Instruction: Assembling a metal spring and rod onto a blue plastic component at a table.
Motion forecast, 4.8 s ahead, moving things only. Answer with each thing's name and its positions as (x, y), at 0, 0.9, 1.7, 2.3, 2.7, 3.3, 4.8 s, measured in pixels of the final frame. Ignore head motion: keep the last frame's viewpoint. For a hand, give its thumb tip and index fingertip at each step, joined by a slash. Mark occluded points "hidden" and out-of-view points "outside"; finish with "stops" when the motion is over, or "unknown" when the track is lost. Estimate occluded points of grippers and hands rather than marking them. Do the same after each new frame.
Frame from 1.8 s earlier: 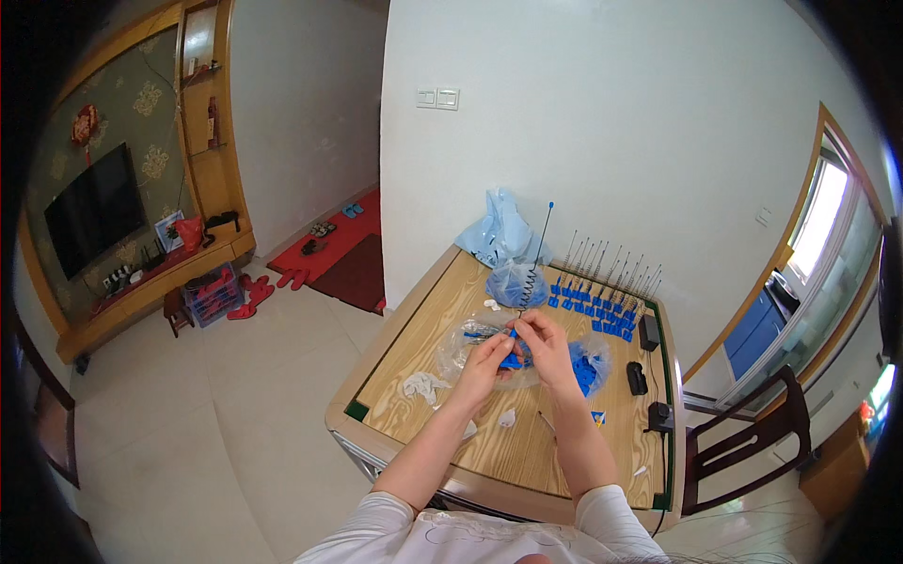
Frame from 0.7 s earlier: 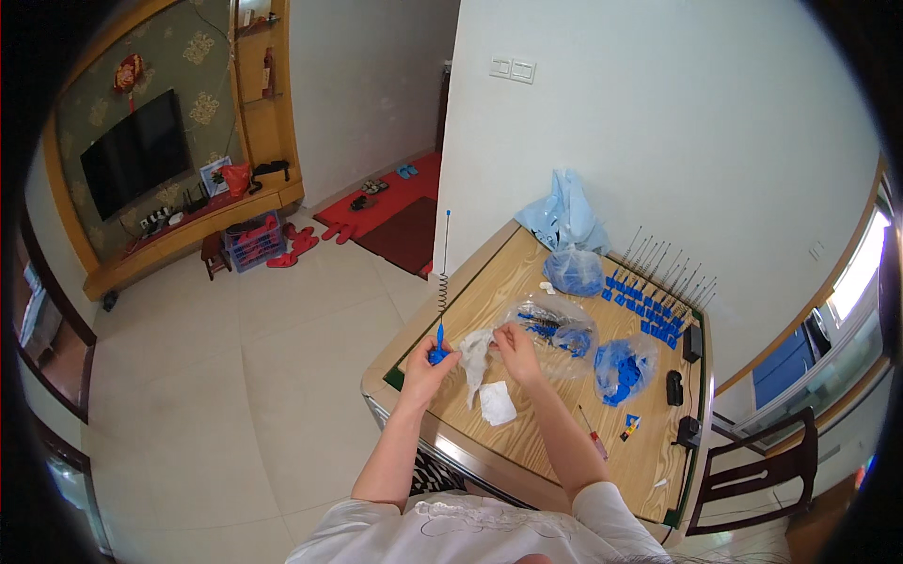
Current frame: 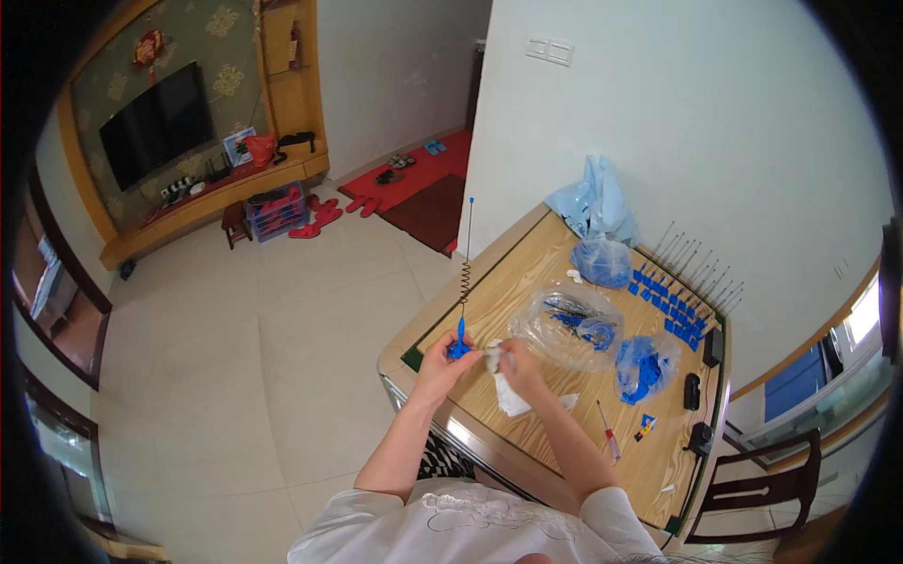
spring antenna with blue plastic base: (463, 300) (471, 289) (482, 290) (478, 285) (496, 292) (504, 299) (502, 297)
crumpled white tissue: (495, 361) (481, 333) (491, 353) (493, 345) (494, 363) stops
left hand: (478, 354)/(469, 344) (485, 347)/(472, 335) (493, 350)/(480, 342) (491, 348)/(485, 338) (494, 346)/(479, 333) (498, 356)/(486, 340) (501, 357)/(486, 344)
right hand: (499, 359)/(500, 350) (471, 328)/(478, 317) (485, 321)/(482, 321) (495, 317)/(494, 307) (486, 324)/(488, 316) (492, 331)/(494, 326) (491, 328)/(496, 321)

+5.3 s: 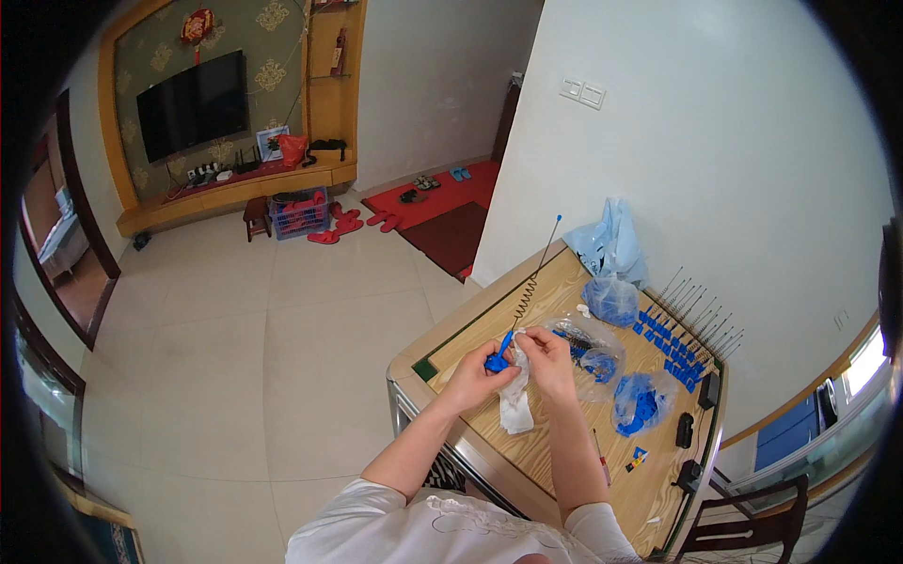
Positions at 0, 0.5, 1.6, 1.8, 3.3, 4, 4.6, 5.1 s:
spring antenna with blue plastic base: (518, 314) (515, 315) (526, 317) (520, 316) (550, 339) (504, 303) (534, 309) (584, 303)
crumpled white tissue: (515, 375) (514, 355) (519, 380) (517, 381) (515, 388) (507, 372) (472, 357) (472, 357)
left hand: (518, 371)/(508, 362) (518, 369)/(508, 361) (520, 375)/(516, 366) (517, 373)/(511, 361) (502, 354)/(502, 342) (506, 359)/(505, 347) (531, 367)/(533, 354) (572, 365)/(575, 354)
right hand: (516, 341)/(520, 333) (517, 342)/(522, 337) (522, 343)/(518, 339) (520, 339)/(517, 335) (512, 355)/(514, 342) (508, 337)/(509, 330) (528, 330)/(532, 333) (582, 330)/(576, 328)

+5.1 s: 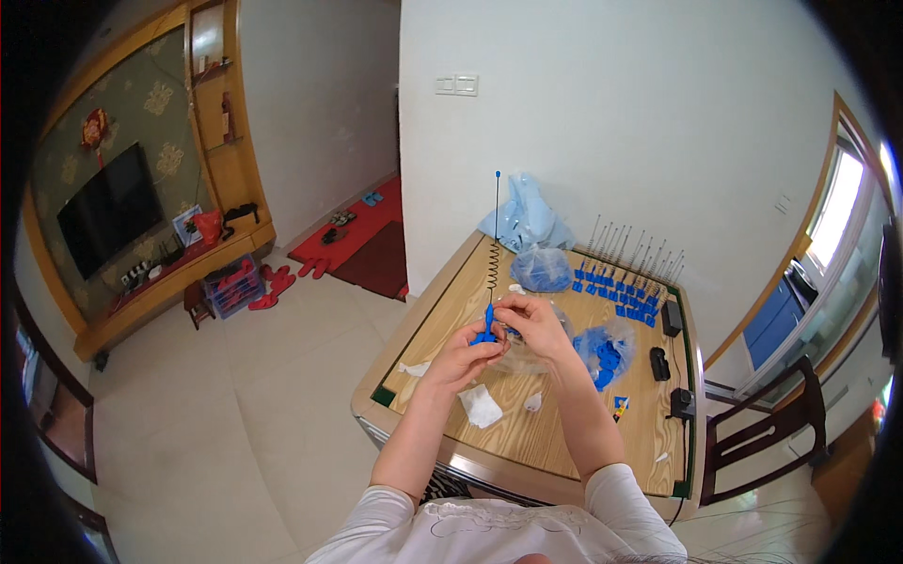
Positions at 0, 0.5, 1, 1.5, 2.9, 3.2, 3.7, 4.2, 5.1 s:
spring antenna with blue plastic base: (491, 286) (541, 279) (547, 281) (551, 281) (596, 241) (601, 256) (580, 338) (562, 349) (548, 340)
left hand: (500, 348)/(500, 337) (546, 340)/(545, 327) (553, 340)/(551, 328) (557, 337)/(553, 322) (582, 306)/(578, 294) (576, 312)/(574, 298) (535, 373)/(529, 346) (515, 384)/(513, 363) (507, 376)/(528, 380)
right hand: (499, 312)/(494, 312) (545, 305)/(536, 302) (553, 305)/(544, 303) (549, 309)/(543, 305) (596, 249)/(588, 247) (594, 263)/(586, 264) (583, 344)/(581, 326) (570, 353)/(566, 339) (551, 341)/(555, 337)

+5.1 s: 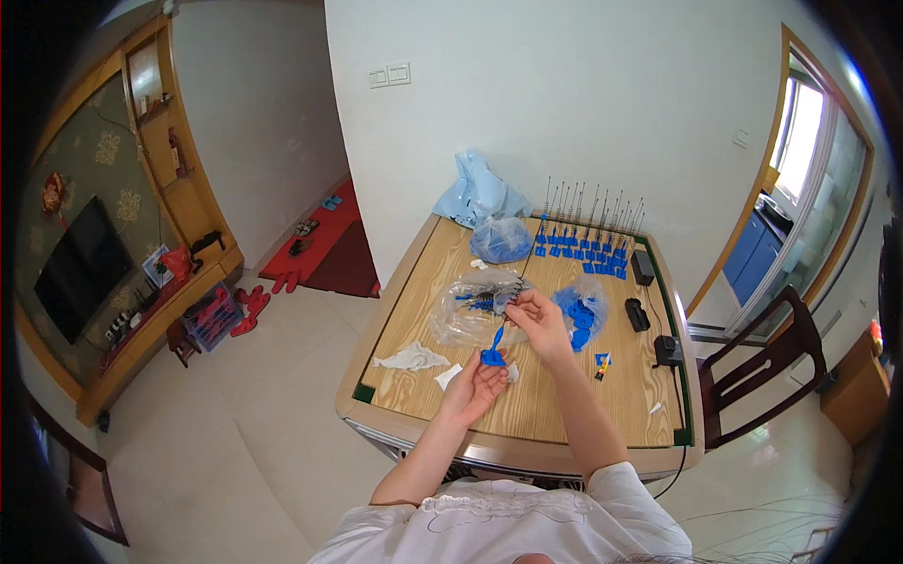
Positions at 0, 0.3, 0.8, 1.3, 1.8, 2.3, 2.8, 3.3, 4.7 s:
spring antenna with blue plastic base: (508, 309) (509, 312) (502, 322) (501, 318) (493, 308) (495, 306) (506, 306) (538, 306) (547, 289)
left hand: (475, 352)/(496, 353) (483, 358)/(502, 358) (502, 368)/(502, 356) (504, 367)/(504, 352) (499, 358)/(503, 354) (501, 362)/(504, 354) (510, 360)/(505, 346) (538, 350)/(536, 337) (550, 333)/(553, 326)
right hand: (509, 308)/(513, 304) (510, 310)/(512, 307) (499, 323)/(505, 321) (497, 312)/(503, 310) (503, 342)/(497, 334) (502, 346)/(497, 336) (509, 342)/(501, 334) (542, 330)/(538, 331) (556, 316)/(550, 317)

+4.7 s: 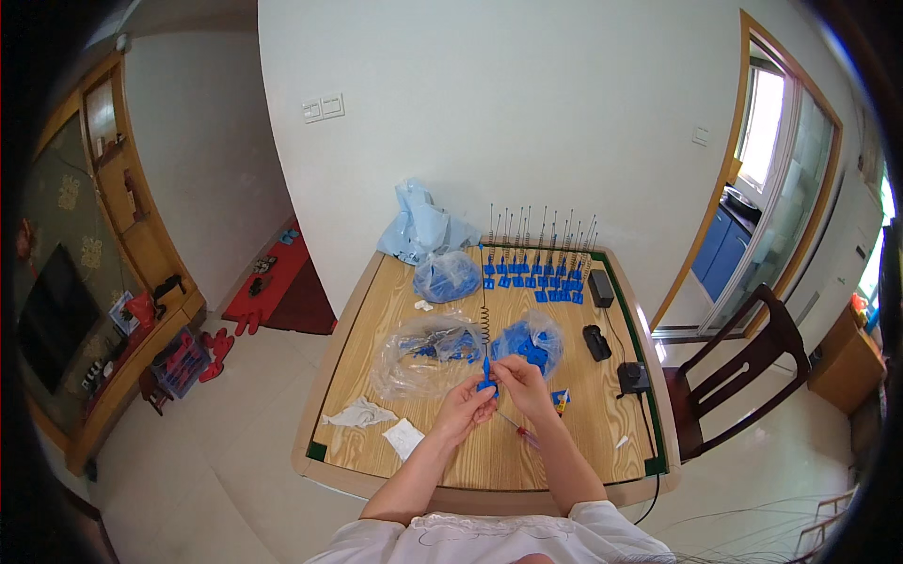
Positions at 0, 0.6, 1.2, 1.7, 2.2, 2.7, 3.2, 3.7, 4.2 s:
spring antenna with blue plastic base: (485, 340) (499, 355) (500, 358) (499, 351) (470, 289) stops
left hand: (491, 389)/(495, 379) (498, 400)/(497, 387) (497, 403)/(492, 381) (495, 400)/(487, 378) (475, 351)/(478, 341) (477, 346)/(482, 342) (484, 350)/(471, 340) (483, 351)/(467, 342) (475, 350)/(475, 342)
right hand: (497, 368)/(491, 369) (511, 325)/(507, 317) (508, 325)/(507, 324) (508, 312)/(509, 313) (471, 241)/(474, 246) stops

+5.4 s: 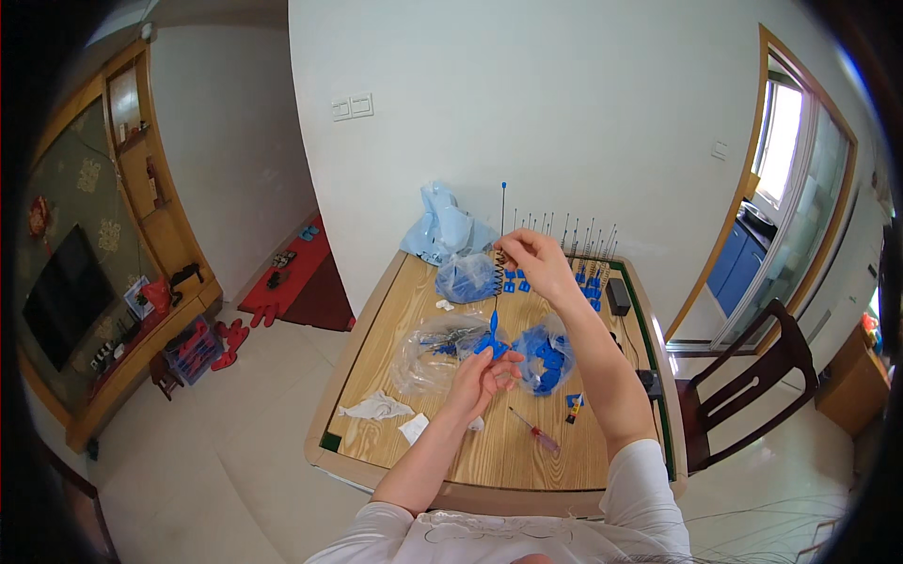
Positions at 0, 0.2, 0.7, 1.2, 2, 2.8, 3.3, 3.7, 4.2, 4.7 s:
spring antenna with blue plastic base: (498, 293) (486, 297) (485, 320) (490, 333) (474, 354) (462, 367) (463, 366) (460, 366) (435, 357) (435, 349)
left hand: (485, 349)/(506, 348) (475, 353)/(504, 355) (464, 367)/(501, 373) (468, 382)/(500, 384) (480, 405)/(487, 394) (474, 415)/(478, 405) (478, 416)/(475, 404) (476, 414)/(475, 405) (457, 402)/(457, 390) (458, 391)/(456, 376)
right hand: (503, 247)/(500, 251) (513, 290)/(502, 288) (492, 356)/(488, 349) (489, 362)/(489, 360) (487, 387)/(478, 384) (476, 401)/(468, 398) (475, 403)/(468, 400) (492, 386)/(486, 380) (566, 295)/(569, 291) (562, 284)/(565, 282)

